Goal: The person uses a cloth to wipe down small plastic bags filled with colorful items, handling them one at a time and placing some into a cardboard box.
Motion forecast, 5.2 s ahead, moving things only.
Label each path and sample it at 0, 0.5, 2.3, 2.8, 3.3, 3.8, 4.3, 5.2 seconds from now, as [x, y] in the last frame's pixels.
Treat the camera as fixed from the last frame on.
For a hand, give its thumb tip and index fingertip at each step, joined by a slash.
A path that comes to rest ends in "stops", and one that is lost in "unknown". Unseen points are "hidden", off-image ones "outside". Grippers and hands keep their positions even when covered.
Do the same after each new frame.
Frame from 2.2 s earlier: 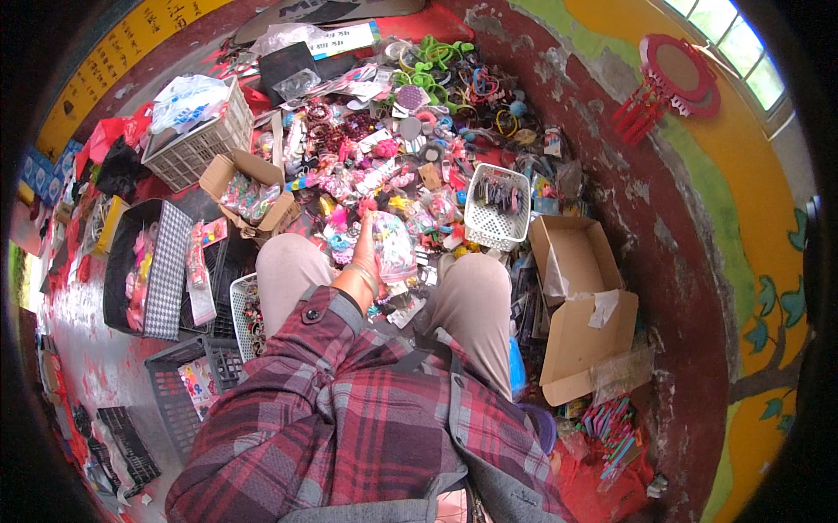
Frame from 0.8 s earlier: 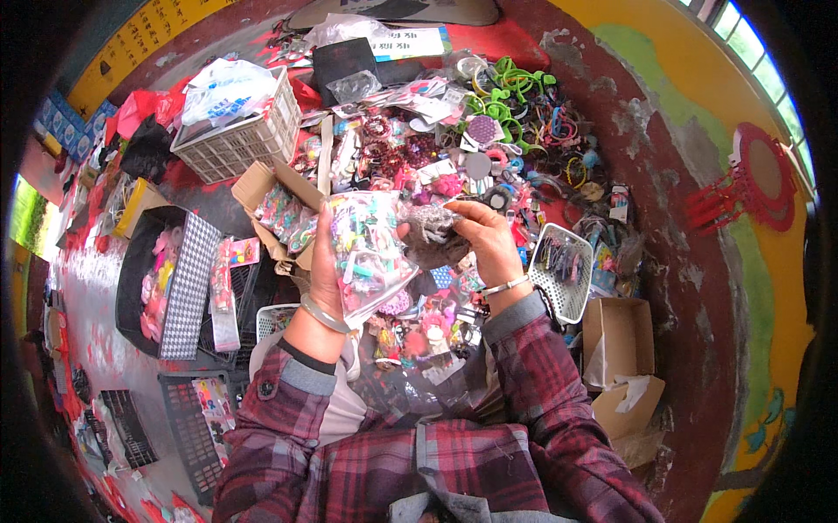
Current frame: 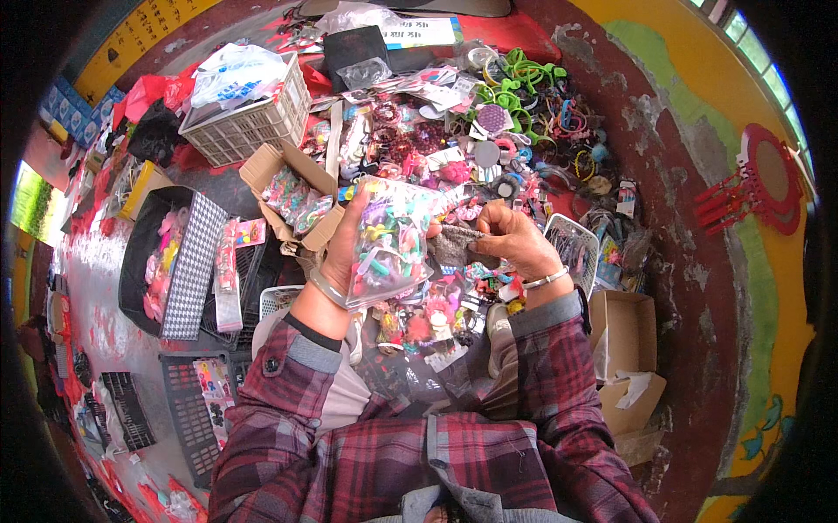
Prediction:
clear zip bag of colorful hair ties: [392, 239] [388, 236] [403, 239] [381, 224] [408, 241] [402, 229] [402, 238] [429, 271]
gray-brown wiping cloth: [454, 246] [461, 249] [458, 221] [451, 222] [469, 227] [464, 233] [457, 258] [478, 269]
left hand: [362, 183]/[422, 199] [352, 180]/[419, 194] [371, 181]/[425, 192] [344, 174]/[396, 174] [372, 184]/[427, 189] [377, 178]/[409, 184] [389, 186]/[416, 195] [436, 221]/[461, 245]
right hand: [472, 250]/[484, 238] [469, 239]/[473, 234] [478, 213]/[465, 204] [489, 225]/[487, 202] [507, 212]/[506, 203] [501, 218]/[495, 205] [496, 255]/[491, 246] [493, 248]/[488, 238]

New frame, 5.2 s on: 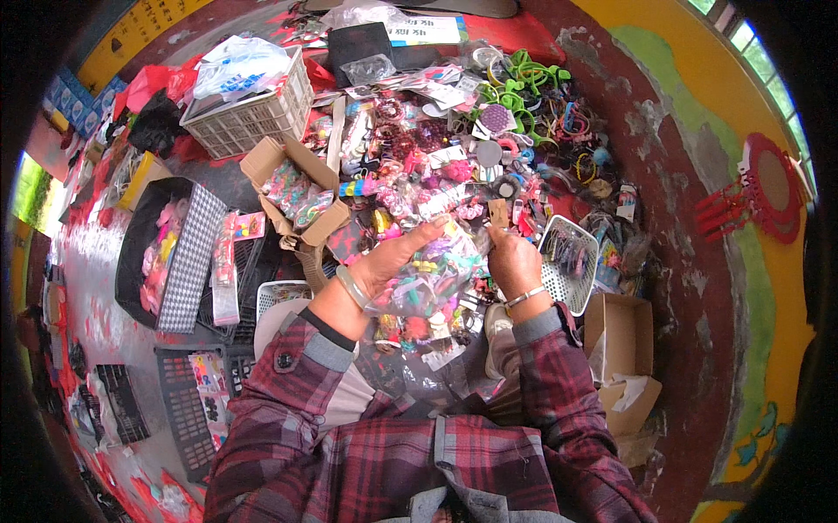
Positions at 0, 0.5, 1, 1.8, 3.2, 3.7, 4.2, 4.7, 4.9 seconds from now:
clear zip bag of colorful hair ties: [432, 268] [485, 298] [471, 289] [466, 218] [460, 254] [463, 250] [442, 222] [449, 219] [451, 217]
gray-brown wiping cloth: [479, 268] [450, 233] [505, 213] [477, 250] [497, 244] [508, 237] [457, 257] [493, 248] [490, 255]
left hand: [440, 218]/[465, 243] [490, 244]/[515, 268] [479, 238]/[501, 265] [456, 205]/[470, 201] [460, 249]/[469, 220] [450, 230]/[460, 215] [441, 216]/[450, 209] [427, 204]/[437, 194] [435, 207]/[430, 193]
right hand: [495, 247]/[490, 237] [498, 245]/[466, 240] [527, 202]/[495, 198] [478, 222]/[484, 198] [479, 212]/[467, 202] [486, 200]/[471, 201] [469, 224]/[460, 224] [449, 244]/[461, 186] [453, 238]/[477, 199]

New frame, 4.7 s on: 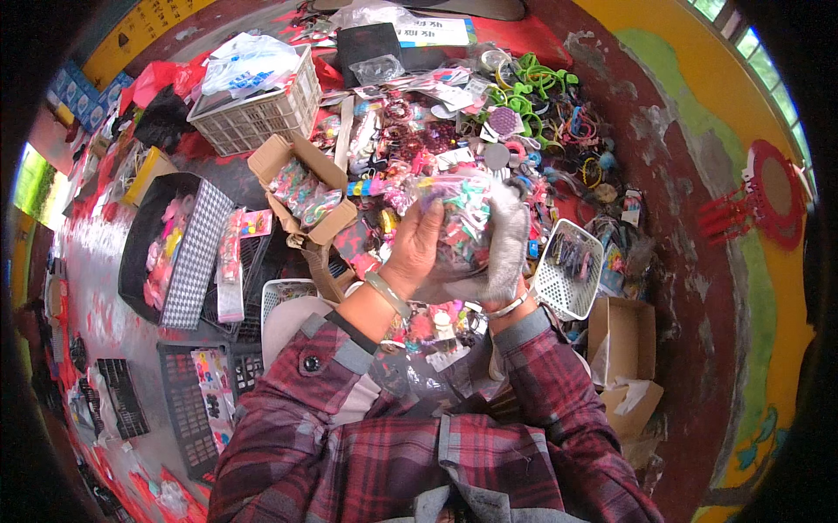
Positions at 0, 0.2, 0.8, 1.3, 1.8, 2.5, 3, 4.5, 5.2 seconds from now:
clear zip bag of colorful hair ties: [460, 220] [460, 217] [437, 214] [461, 233] [459, 232] [462, 248] hidden [443, 218] [446, 200]
gray-brown wiping cloth: [503, 248] [498, 256] [505, 231] [498, 245] [533, 228] [484, 251] [468, 263] [490, 241] [535, 219]
left hand: [438, 204]/[448, 194] [446, 208]/[440, 193] [417, 190]/[438, 187] [463, 223]/[465, 211] [461, 225]/[466, 207] [465, 274]/[471, 233] [460, 278]/[471, 255] [396, 168]/[447, 185] [398, 204]/[411, 187]
right hand: [459, 244]/[472, 186] [463, 238]/[486, 200] [519, 205]/[500, 191] [490, 234]/[486, 220] [534, 197]/[521, 195] [489, 219]/[477, 220] [486, 224]/[467, 236] [487, 222]/[477, 222] [584, 197]/[546, 175]

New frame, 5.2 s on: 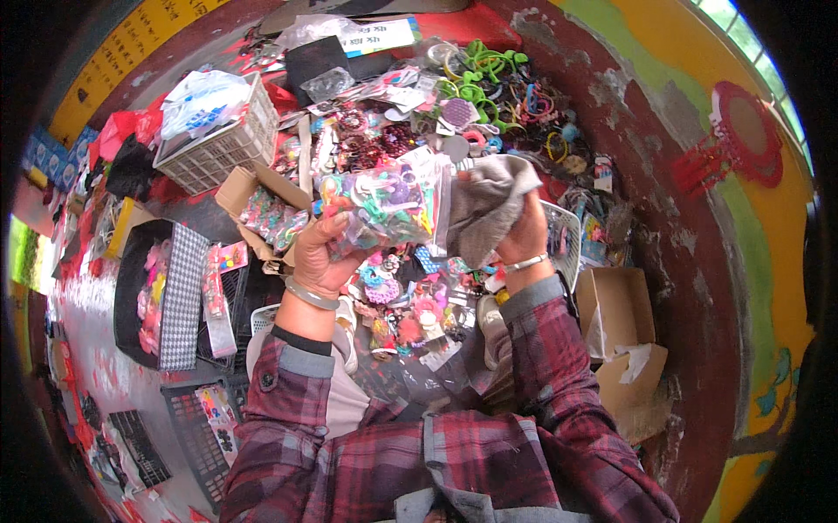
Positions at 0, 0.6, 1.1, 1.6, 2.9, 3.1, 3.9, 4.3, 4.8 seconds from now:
clear zip bag of colorful hair ties: [389, 205] [420, 224] [435, 246] [400, 208] hidden hidden [396, 217] [374, 203] [423, 216]
gray-brown wiping cloth: [488, 205] [464, 218] [467, 223] [475, 203] [441, 218] [424, 248] [436, 229] [409, 233] [452, 252]
left hand: [343, 219]/[354, 199] [421, 252]/[418, 212] [454, 278]/[454, 233] [393, 218]/[398, 199] [437, 269]/[441, 249] [441, 280]/[448, 261] [412, 224]/[414, 206] [370, 205]/[382, 201] [434, 239]/[431, 215]
right hand: [535, 173]/[491, 160] [459, 198]/[464, 176] [475, 194]/[453, 193] [486, 190]/[451, 183] [450, 212]/[440, 204] [432, 218]/[434, 225] [434, 211]/[424, 210] [401, 248]/[413, 223] [469, 199]/[448, 206]

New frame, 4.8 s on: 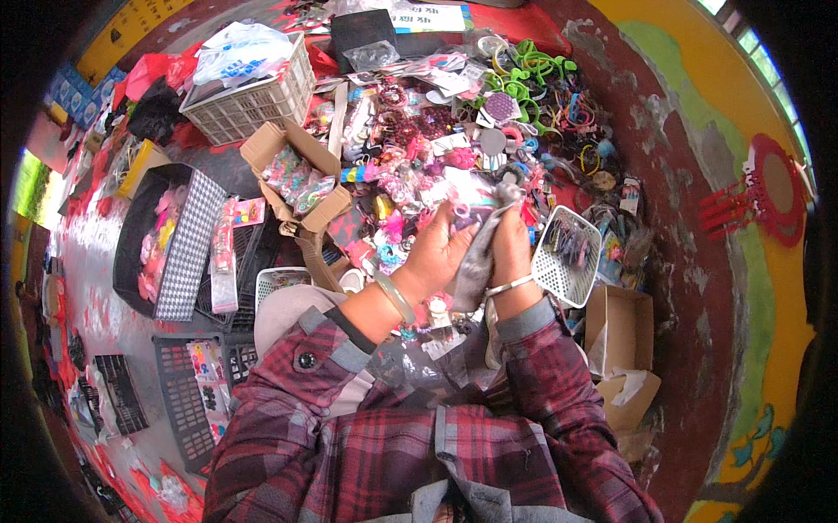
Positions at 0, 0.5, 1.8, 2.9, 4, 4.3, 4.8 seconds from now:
clear zip bag of colorful hair ties: [466, 203] [425, 190] [423, 187] [463, 199] [450, 215] [442, 205] [435, 201]
gray-brown wiping cloth: [484, 245] [449, 221] [534, 194] [476, 234] [469, 233] [463, 236] [461, 243]
left hand: [473, 228]/[473, 203] [429, 196]/[435, 190] [397, 165]/[426, 166] [459, 220]/[477, 203] [468, 246]/[480, 238] [428, 178]/[444, 174] [412, 188]/[442, 189]
right hand: [512, 195]/[487, 197] [444, 222]/[456, 205] [573, 192]/[532, 154] [505, 198]/[514, 162] [482, 197]/[474, 210] [478, 203]/[457, 214] [501, 201]/[474, 191]

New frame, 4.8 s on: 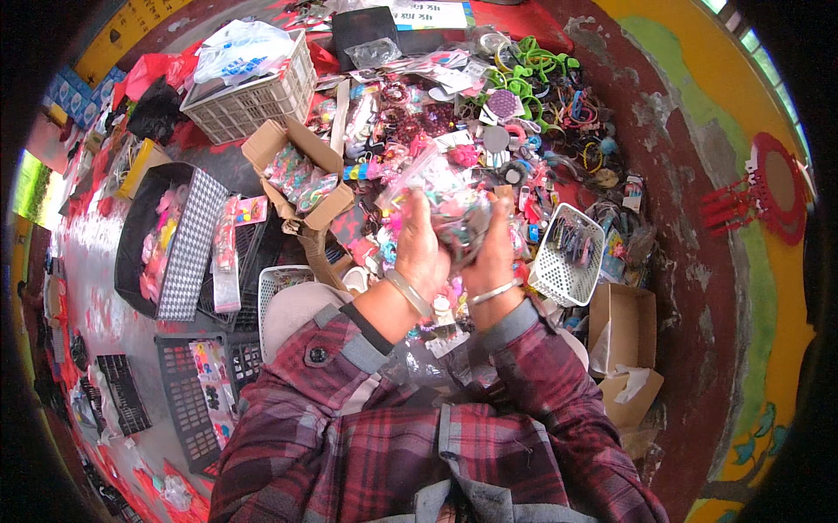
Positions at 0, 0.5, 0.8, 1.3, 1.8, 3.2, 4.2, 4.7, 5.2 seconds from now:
clear zip bag of colorful hair ties: [441, 199] [403, 160] [311, 112] [293, 159] [315, 177] [325, 179] [309, 175] stops
gray-brown wiping cloth: [467, 241] [418, 276] [462, 283] [449, 299] [442, 300] [441, 301] [601, 327] [638, 340] [612, 342]
left hand: [419, 186]/[448, 187] [374, 151]/[395, 145] [287, 101]/[300, 95] [293, 170]/[288, 156] [313, 181]/[314, 171] [313, 183]/[312, 179] [405, 177]/[405, 170] [481, 256]/[478, 247] [485, 269]/[483, 241]
right hand: [508, 199]/[480, 189] [448, 227]/[425, 234] [486, 243]/[463, 247] [462, 266]/[444, 275] [460, 263]/[442, 275] [457, 269]/[440, 278] [602, 301]/[618, 285] [650, 332]/[642, 299] [628, 334]/[617, 310]

